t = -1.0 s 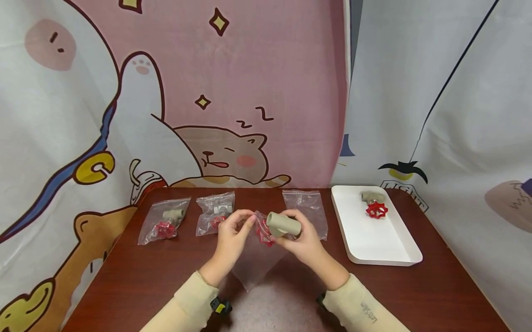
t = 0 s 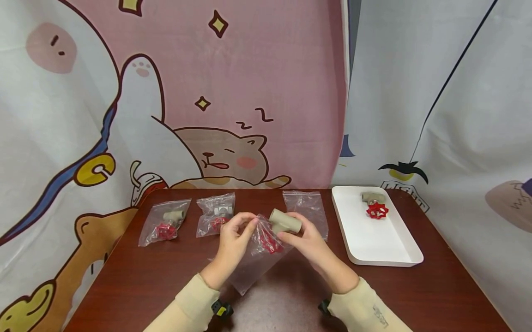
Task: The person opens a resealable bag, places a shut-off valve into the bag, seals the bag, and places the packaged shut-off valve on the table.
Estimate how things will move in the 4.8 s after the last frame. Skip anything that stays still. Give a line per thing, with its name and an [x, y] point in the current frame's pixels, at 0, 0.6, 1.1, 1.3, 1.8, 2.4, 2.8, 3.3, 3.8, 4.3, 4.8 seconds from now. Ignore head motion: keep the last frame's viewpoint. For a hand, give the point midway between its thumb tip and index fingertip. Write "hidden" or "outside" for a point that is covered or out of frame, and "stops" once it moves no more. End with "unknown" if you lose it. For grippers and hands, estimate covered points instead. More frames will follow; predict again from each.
clear resealable bag: [256, 255] [255, 255] [252, 254] [253, 252] [252, 252] [254, 252] [257, 247] [259, 244] [260, 246] stops
gray valve with red handwheel: [278, 231] [275, 234] [271, 236] [269, 238] [267, 243] [264, 248] [265, 244] [259, 246] [258, 252] [256, 258] [257, 260]
right hand: [285, 226] [284, 229] [281, 230] [279, 233] [274, 237] [271, 239] [272, 240] [280, 240] [284, 240] [277, 232] [272, 228]

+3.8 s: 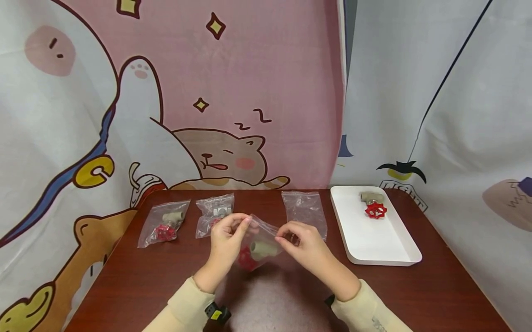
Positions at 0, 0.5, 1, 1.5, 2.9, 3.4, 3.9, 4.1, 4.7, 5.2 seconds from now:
left hand: [256, 221] [262, 224] [265, 225] [266, 225] [262, 225] [263, 225] [262, 224] [262, 224] [258, 223] [256, 222]
right hand: [282, 240] [276, 232] [271, 229] [268, 229] [277, 234] [280, 236] [284, 239] [285, 240] [289, 242] [292, 244]

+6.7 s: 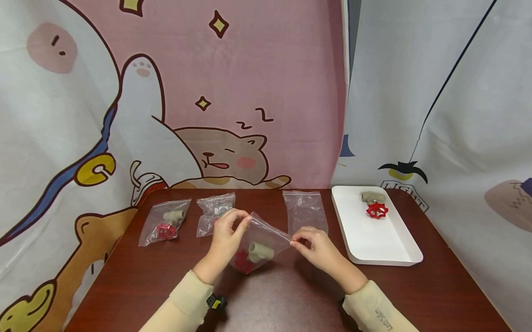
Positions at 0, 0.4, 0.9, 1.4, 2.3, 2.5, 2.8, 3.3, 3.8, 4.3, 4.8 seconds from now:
clear resealable bag: [258, 246] [260, 247] [262, 244] [267, 243] [264, 236] [265, 228] [264, 219] stops
gray valve with red handwheel: [254, 255] [257, 257] [259, 256] [260, 254] [260, 250] [264, 244] [265, 230] [267, 227] stops
left hand: [256, 219] [259, 226] [256, 231] [263, 230] [261, 220] [260, 212] [258, 201] [263, 202] [262, 200] [265, 201] [271, 220]
right hand: [296, 244] [297, 244] [301, 243] [317, 240] [423, 233] [423, 238] stops

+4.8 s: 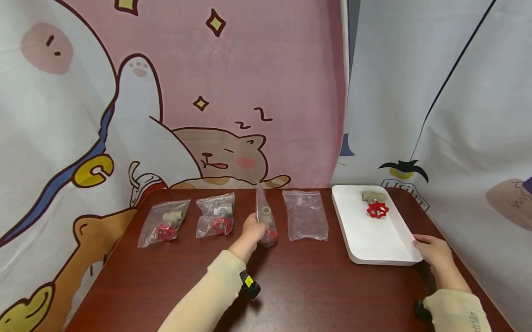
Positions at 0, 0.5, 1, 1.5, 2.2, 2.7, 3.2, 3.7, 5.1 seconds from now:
clear resealable bag: [306, 215] [306, 215] [306, 215] [306, 215] [306, 215] [306, 215] [308, 221] [315, 229] [283, 228]
left hand: [270, 220] [266, 217] [266, 214] [258, 214] [287, 205] [307, 220] [305, 226] [305, 224] [279, 215]

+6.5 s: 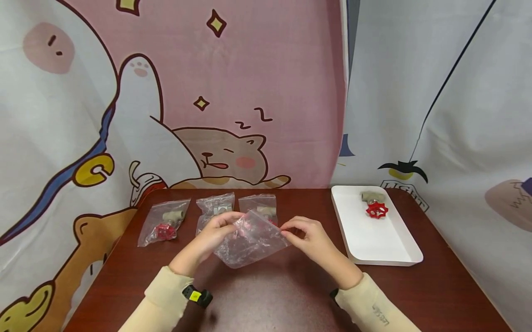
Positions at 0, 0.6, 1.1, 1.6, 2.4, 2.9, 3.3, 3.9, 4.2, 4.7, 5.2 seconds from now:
clear resealable bag: [250, 239] [252, 240] [254, 244] [253, 244] [253, 241] [258, 244] [253, 251] [253, 254] [252, 256] [255, 252] [251, 251]
left hand: [247, 222] [245, 218] [268, 236] [264, 244] [266, 251] [258, 224] [256, 225] [260, 225] [264, 228] [267, 236] [257, 229]
right hand: [286, 233] [285, 237] [276, 242] [277, 241] [284, 235] [287, 234] [282, 238] [273, 237] [267, 247] [269, 251] [275, 244]

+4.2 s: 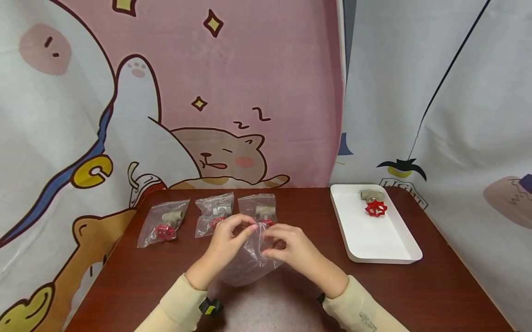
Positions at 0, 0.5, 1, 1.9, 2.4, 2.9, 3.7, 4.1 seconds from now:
left hand: [263, 228] [266, 235] [256, 229] [250, 228] stops
right hand: [266, 247] [268, 251] [274, 243] [368, 181] [392, 187] [389, 197] [381, 199] [379, 202]

